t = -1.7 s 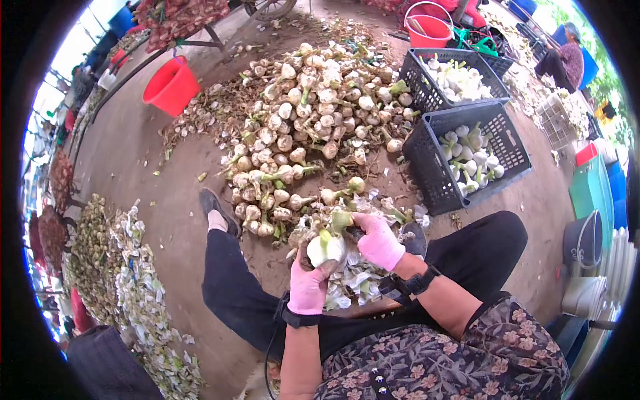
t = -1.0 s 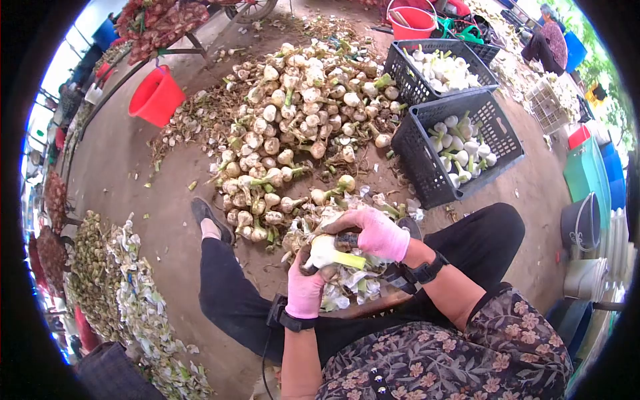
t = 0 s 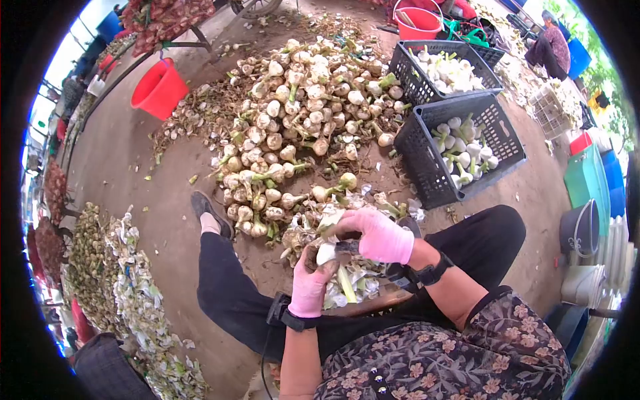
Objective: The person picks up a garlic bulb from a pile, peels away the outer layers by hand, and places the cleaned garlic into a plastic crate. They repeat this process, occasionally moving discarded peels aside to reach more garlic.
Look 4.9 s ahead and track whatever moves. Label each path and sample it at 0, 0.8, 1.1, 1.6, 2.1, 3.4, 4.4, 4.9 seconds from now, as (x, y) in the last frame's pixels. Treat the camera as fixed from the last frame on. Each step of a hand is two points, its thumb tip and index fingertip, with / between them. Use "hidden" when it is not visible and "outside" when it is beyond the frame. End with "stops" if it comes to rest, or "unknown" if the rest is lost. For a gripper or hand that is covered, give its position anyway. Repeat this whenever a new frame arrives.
garlic bulb with stalk: (328, 255) (450, 130) hidden hidden hidden hidden hidden hidden
garlic bulb with stalk: (348, 181) (348, 181) (350, 175) (310, 217) (304, 242) (311, 247) (305, 261) (311, 273)
small knife: (345, 247) hidden hidden (323, 204) (316, 233) (331, 229) hidden hidden
left hand: (333, 263)/(326, 243) (315, 243)/(308, 230) (322, 243)/(308, 235) (323, 231)/(300, 210) (320, 251)/(293, 229) (324, 254)/(309, 238) (300, 260)/(303, 241) (310, 283)/(308, 253)
right hand: (349, 245)/(332, 237) (429, 149)/(426, 136) (352, 184)/(345, 172) (316, 205)/(310, 197) (306, 235)/(301, 216) (335, 228)/(324, 221) (329, 244)/(320, 236) (359, 243)/(348, 236)

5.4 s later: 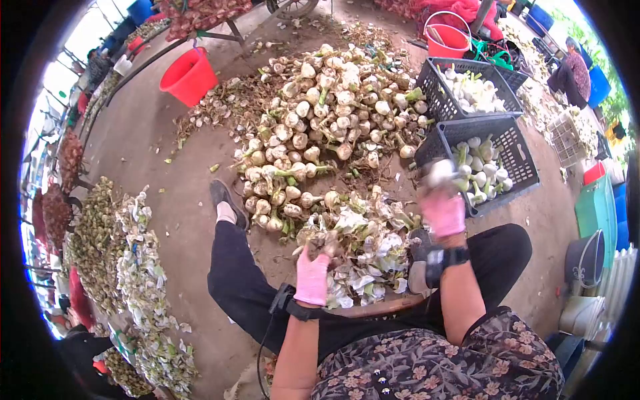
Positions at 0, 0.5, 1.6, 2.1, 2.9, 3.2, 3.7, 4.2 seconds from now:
garlic bulb with stalk: (331, 199) hidden (327, 234) (332, 234) (338, 234) (329, 246) (324, 251) (326, 252)
left hand: (328, 249)/(319, 239) (329, 243)/(321, 236) (330, 257)/(297, 238) (306, 249)/(315, 235) (333, 257)/(320, 232) (338, 267)/(318, 237) (324, 266)/(320, 239) (319, 264)/(321, 240)
right hand: (428, 193)/(430, 179) (350, 201)/(344, 189) (321, 233)/(317, 226) (337, 232)/(328, 222) (349, 220)/(343, 207) (366, 229)/(348, 206) (351, 247)/(336, 234) (350, 244)/(342, 235)

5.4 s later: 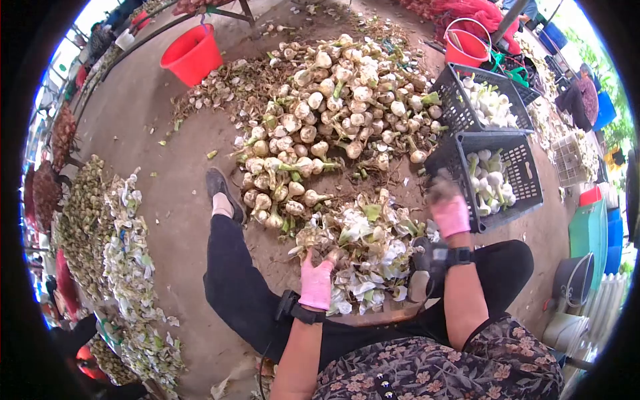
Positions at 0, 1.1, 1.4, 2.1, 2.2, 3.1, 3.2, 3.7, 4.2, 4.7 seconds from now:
garlic bulb with stalk: (311, 198) (329, 242) (341, 250) (335, 255) (333, 254) (340, 255) (341, 256) (338, 263) (347, 261) (372, 288)
small knife: hidden (356, 230) (353, 243) (358, 250) (359, 252) (376, 251) (375, 257) (366, 259) (376, 254) (373, 248)
left hand: (331, 255)/(323, 245) (343, 256)/(324, 233) (353, 266)/(334, 245) (345, 268)/(324, 252) (343, 265)/(321, 249) (342, 267)/(338, 248) (342, 264)/(339, 248) (339, 262)/(346, 251) (335, 268)/(350, 257) (357, 283)/(371, 270)
right hand: (441, 187)/(440, 176) (348, 233)/(344, 217) (345, 242)/(342, 235) (354, 254)/(357, 247) (359, 254)/(355, 247) (382, 247)/(368, 221) (376, 256)/(365, 231) (371, 259)/(366, 246) (372, 260)/(360, 237) (375, 252)/(366, 247)

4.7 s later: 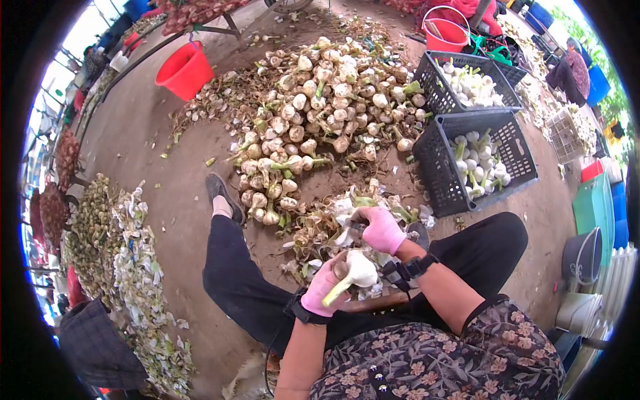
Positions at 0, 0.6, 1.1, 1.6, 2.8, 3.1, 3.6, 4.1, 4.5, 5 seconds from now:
garlic bulb with stalk: (359, 269) (342, 257) (334, 248) (329, 243) hidden hidden hidden hidden hidden hidden
garlic bulb with stalk: (370, 151) (370, 151) (370, 151) (370, 151) (350, 176) (320, 218) (322, 235) (327, 233) (331, 237) (322, 231)
small knife: (356, 229) (352, 247) (357, 232) (351, 251) (338, 219) (335, 212) (328, 224) (347, 228) stops
left hand: (335, 258)/(353, 249) (355, 264)/(340, 243) (346, 257)/(322, 231) (348, 255)/(324, 227) (337, 224)/(331, 213) (331, 226)/(310, 210) (332, 243)/(308, 226) (342, 244)/(315, 226) (342, 248)/(319, 229) (337, 241)/(312, 225)
right hand: (358, 233)/(350, 228) (356, 249)/(338, 241) (359, 236)/(343, 223) (367, 234)/(350, 212) (352, 183)/(351, 173) (329, 215)/(326, 204) (319, 224)/(317, 212) (337, 225)/(332, 215) (332, 229)/(334, 219) (342, 225)/(338, 215)

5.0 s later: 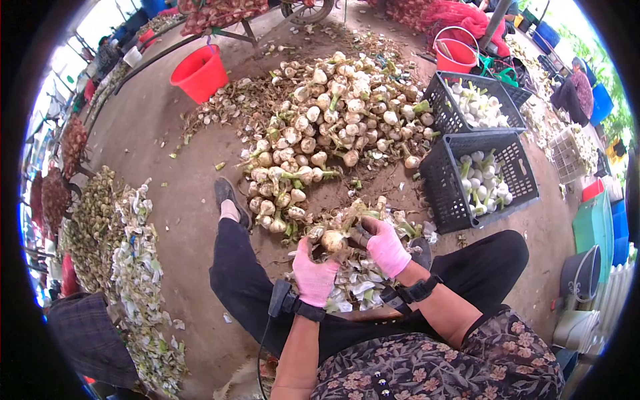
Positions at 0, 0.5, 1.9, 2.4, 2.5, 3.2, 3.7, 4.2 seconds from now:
garlic bulb with stalk: (333, 240) (339, 244) (335, 255) (333, 251) (330, 253) (331, 251) (327, 254) (342, 259)
small knife: (357, 238) (359, 241) (355, 236) (356, 246) (355, 244) (354, 251) (351, 254) (371, 245)
left hand: (349, 249)/(324, 234) (348, 257)/(325, 235) (320, 253)/(334, 240) (317, 247)/(335, 237) (327, 255)/(332, 239) (343, 262)/(328, 242) (322, 255)/(329, 243) (334, 261)/(338, 247)
right hand: (352, 235)/(349, 226) (350, 239)/(350, 239) (355, 237)/(354, 225) (346, 250)/(339, 232) (346, 250)/(339, 237) (362, 250)/(347, 238) (355, 251)/(352, 244) (375, 246)/(355, 234)

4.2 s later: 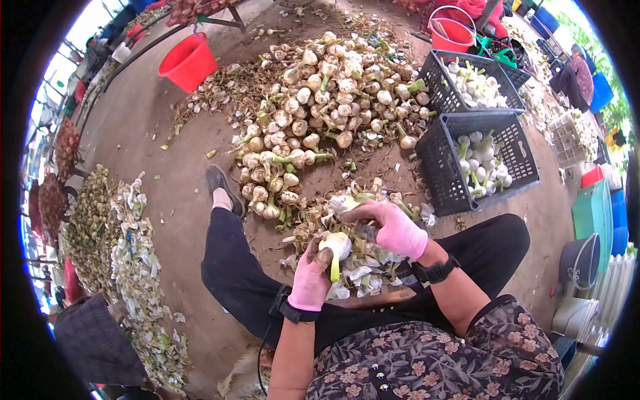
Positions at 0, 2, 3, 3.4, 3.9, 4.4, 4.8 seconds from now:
garlic bulb with stalk: (408, 142) (408, 142) (330, 226) (323, 229) (318, 229) (337, 239) (328, 235)
small knife: (365, 231) hidden (336, 211) (336, 224) (352, 217) (363, 198) (355, 235)
left hand: (326, 249)/(330, 234) (358, 240)/(354, 229) (334, 234)/(315, 211) (327, 243)/(306, 218) (295, 230)/(312, 220) (338, 252)/(329, 225) (336, 249)/(324, 224)
right hand: (369, 232)/(348, 220) (411, 119)/(413, 113) (327, 209)/(326, 199) (324, 222)/(321, 210) (342, 218)/(336, 202) (365, 199)/(361, 183) (357, 235)/(341, 218)

